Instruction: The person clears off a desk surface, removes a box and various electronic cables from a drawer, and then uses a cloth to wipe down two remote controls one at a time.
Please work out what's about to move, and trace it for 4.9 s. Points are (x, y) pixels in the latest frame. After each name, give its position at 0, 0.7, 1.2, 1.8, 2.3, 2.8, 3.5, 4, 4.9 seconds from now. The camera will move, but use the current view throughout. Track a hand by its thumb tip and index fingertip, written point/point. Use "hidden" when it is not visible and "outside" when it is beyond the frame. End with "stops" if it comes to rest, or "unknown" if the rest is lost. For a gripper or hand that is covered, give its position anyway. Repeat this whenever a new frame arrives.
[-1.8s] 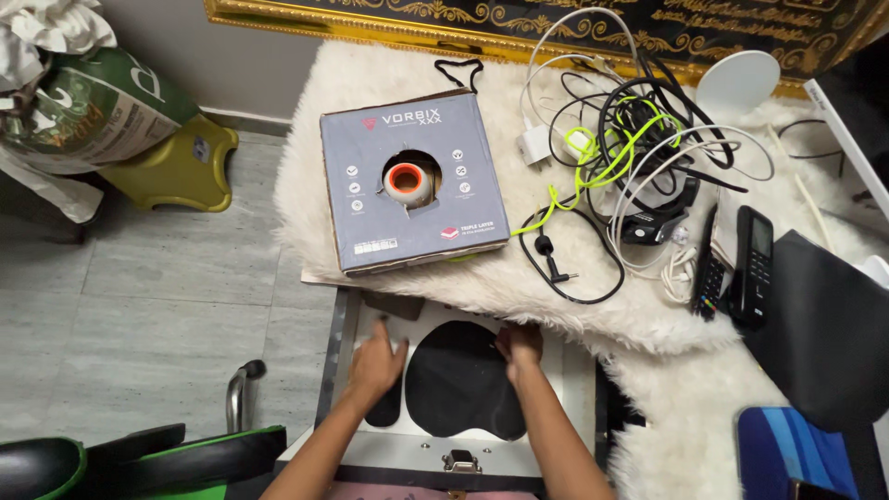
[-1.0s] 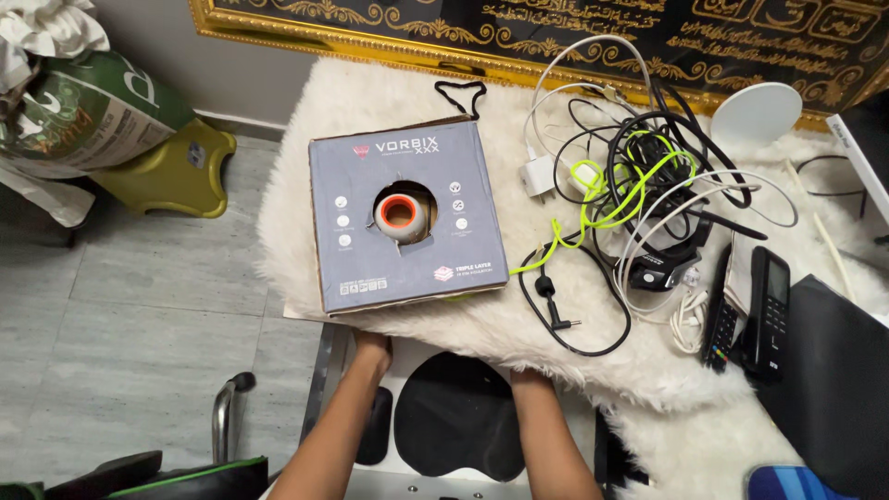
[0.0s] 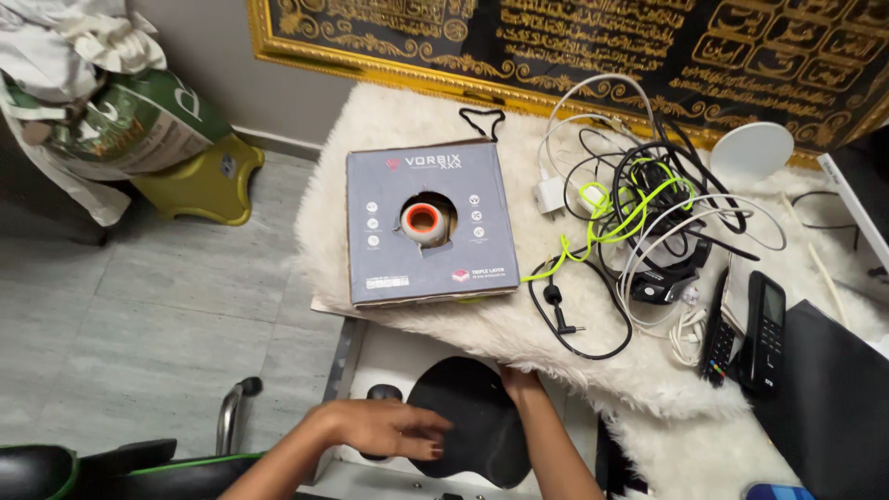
grey Vorbix cardboard box: (429, 222) (437, 218) (439, 225) (442, 225) (479, 406) (545, 486) (452, 408) (417, 410) (415, 406)
black wireless mouse: (382, 403) (382, 403) (382, 403) (382, 403) (386, 423) (389, 438) (381, 438) (400, 428) (403, 422)
left hand: (430, 440)/(440, 414) (429, 231)/(428, 219) (401, 234)/(397, 196) (361, 251)/(343, 216) (319, 384)/(335, 360) (382, 448)/(404, 442) (348, 434)/(390, 427) (385, 424)/(407, 416) (416, 426)/(410, 415)
right hand: (495, 344)/(503, 328) (431, 221)/(428, 202) (485, 230)/(501, 200) (493, 232)/(512, 221) (544, 434)/(534, 408) outside (499, 422)/(507, 404) (461, 442)/(475, 412) (466, 443)/(466, 433)

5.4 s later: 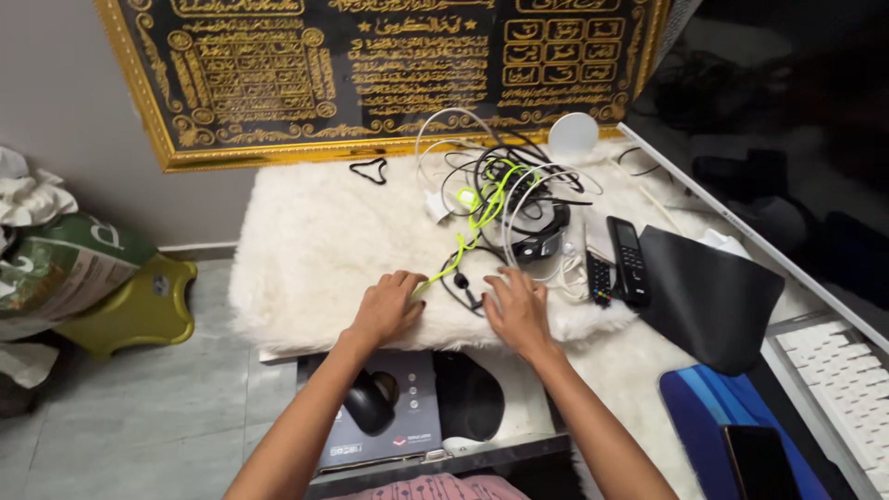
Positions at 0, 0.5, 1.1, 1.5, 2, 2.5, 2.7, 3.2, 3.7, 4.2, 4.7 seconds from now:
black and silver gaming mouse: (538, 243) (538, 243) (538, 243) (538, 243) (538, 243) (535, 252) (545, 250) (525, 256) (490, 247) (500, 261) (521, 293)
neon green cord: (481, 219) (492, 205) (486, 207) (484, 208) (492, 198) (495, 196) (497, 193) (491, 198) stops
left hand: (421, 302)/(424, 277) (441, 296)/(439, 271) (443, 254)/(431, 266) (442, 250)/(430, 259) (447, 240)/(439, 249) (521, 236)/(495, 216) (506, 232)/(501, 215) (493, 216)/(489, 203) (503, 241)/(492, 209) (506, 258)/(497, 223) (562, 332)/(578, 300)
right hand: (487, 298)/(485, 282) (500, 290)/(497, 276) (493, 289)/(492, 271) (492, 287)/(489, 268) (533, 237)/(532, 237) (524, 249)/(551, 215) (538, 247)/(588, 216) (524, 248)/(554, 215) (519, 265)/(522, 237) (602, 248)/(634, 226) (585, 349)/(585, 313)

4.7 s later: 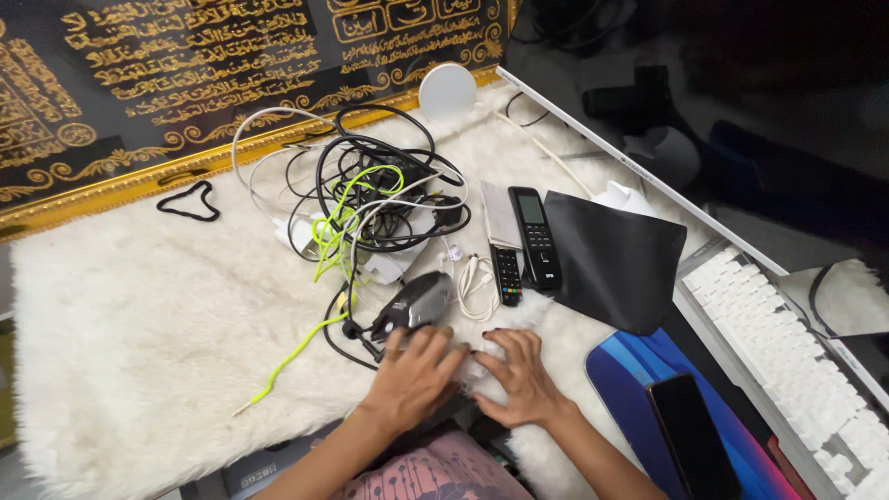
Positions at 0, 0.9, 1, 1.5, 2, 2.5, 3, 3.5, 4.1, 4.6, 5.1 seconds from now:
black remote with LCD screen: (535, 237) (542, 220) (511, 213) (301, 281) (239, 314) (272, 316) (244, 341) (250, 415) (186, 349) (194, 363) (224, 345)
left hand: (455, 382)/(465, 343) (422, 360)/(431, 348) (386, 328)/(394, 314) (223, 290)/(299, 257) (117, 306)/(180, 266) (242, 335)/(249, 302) (223, 379)/(208, 332) (125, 375)/(246, 327) (75, 343)/(116, 319) (19, 343)/(84, 294) (131, 326)/(161, 321)
right hand: (486, 384)/(479, 347) (519, 249)/(542, 216) (496, 259)/(517, 221) (252, 384)/(242, 288) (266, 369)/(255, 322) (257, 422)/(250, 358) (239, 409)/(239, 359) (129, 405)/(127, 318) (225, 393)/(225, 358) (196, 414)/(200, 402) (230, 365)/(214, 408)

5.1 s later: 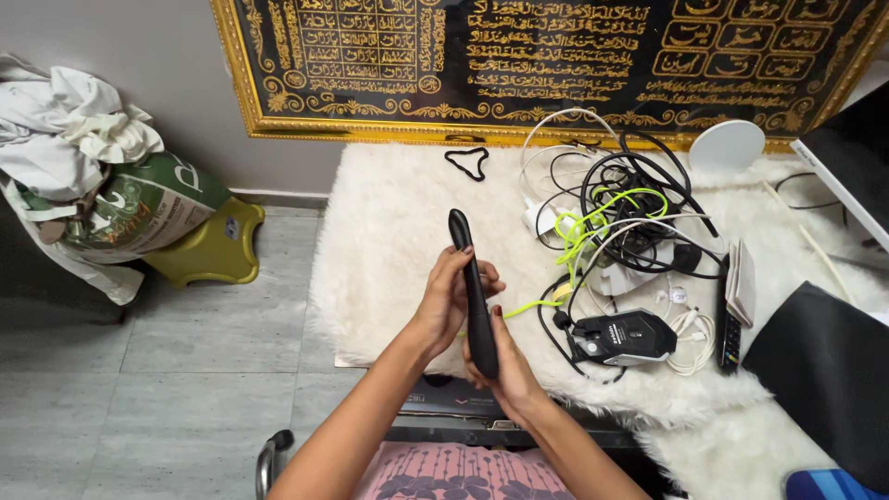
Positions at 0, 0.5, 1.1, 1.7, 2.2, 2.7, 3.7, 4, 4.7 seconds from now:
black remote with LCD screen: (472, 293) (447, 282) (384, 272) (243, 240) (255, 224) (325, 277) (273, 248) (280, 244) (217, 217)
white cloth: (118, 136) (118, 136) (118, 136) (118, 136) (118, 136) outside (94, 162) (45, 159) outside
left hand: (466, 249)/(472, 254) (424, 241)/(445, 237) (390, 265)/(404, 270) (153, 239)/(164, 230) (70, 194)/(49, 185) outside (66, 150)/(65, 149) outside outside
right hand: (500, 311)/(467, 338) (472, 323)/(452, 313) (375, 331)/(392, 297) (250, 288)/(268, 249) (250, 268)/(267, 232) (331, 291)/(343, 259) (262, 266)/(282, 242) (269, 269)/(288, 245) (202, 252)/(225, 224)

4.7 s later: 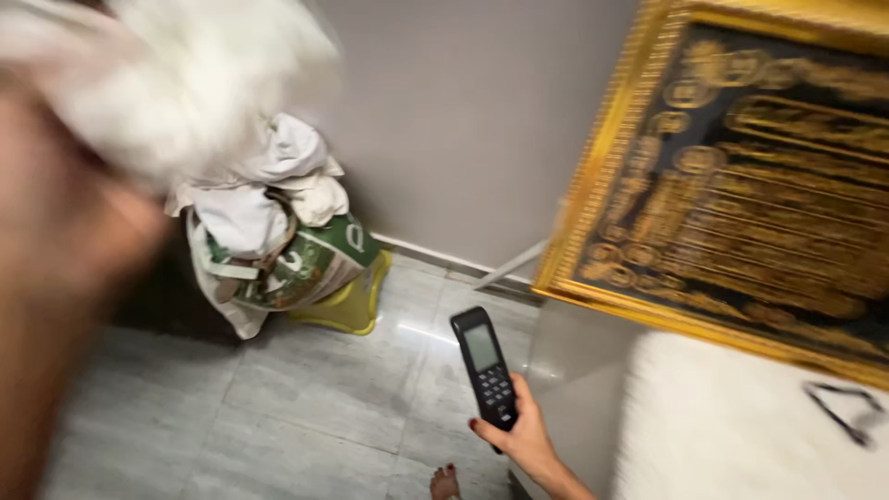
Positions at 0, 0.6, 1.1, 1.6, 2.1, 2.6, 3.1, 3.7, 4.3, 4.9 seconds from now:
black remote with LCD screen: (485, 369) (674, 492) outside (811, 486) outside outside outside outside outside outside
white cloth: (187, 76) outside outside outside outside outside outside outside outside outside
left hand: (129, 125)/(151, 105) outside outside/(860, 495) (799, 494)/(775, 464) outside outside outside outside outside outside
right hand: (473, 425)/(493, 380) outside/(708, 470) outside outside outside outside outside outside outside outside

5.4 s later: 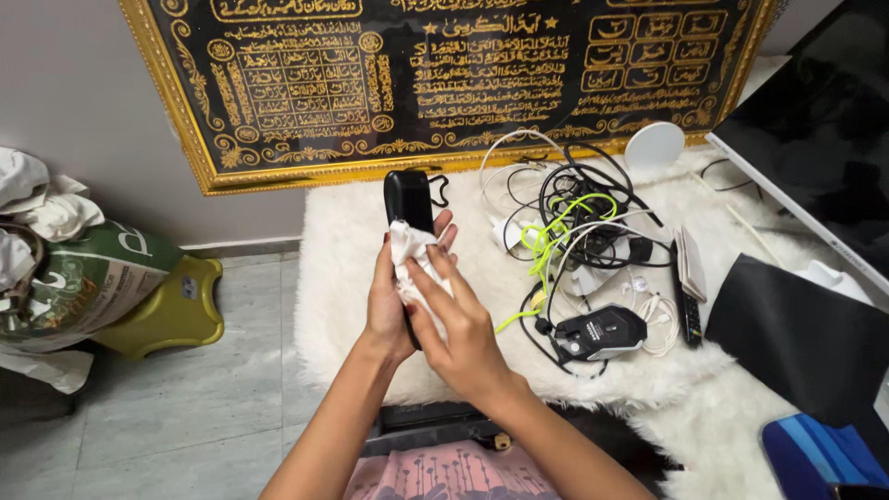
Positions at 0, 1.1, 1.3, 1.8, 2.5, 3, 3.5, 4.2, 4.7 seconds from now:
black remote with LCD screen: (411, 236) (420, 246) (411, 245) (400, 242) (405, 240) (415, 254) (446, 278) (408, 234) (389, 230)
white cloth: (415, 258) (443, 240) (436, 238) (426, 239) (429, 234) (422, 232) (435, 189) (434, 328) (425, 315)
left hand: (392, 236)/(442, 214) (415, 215)/(440, 209) (405, 214)/(430, 211) (395, 216)/(421, 212) (398, 211)/(423, 208) (390, 225)/(444, 221) (419, 249)/(463, 240) (376, 222)/(403, 206) (366, 225)/(397, 200)
right hand: (417, 297)/(411, 254) (675, 372)/outside (654, 357)/(853, 18) (664, 374)/(806, 110) (618, 351)/(711, 81) (407, 273)/(409, 193) (429, 215)/(426, 170) (409, 276)/(427, 235) (407, 317)/(408, 268)

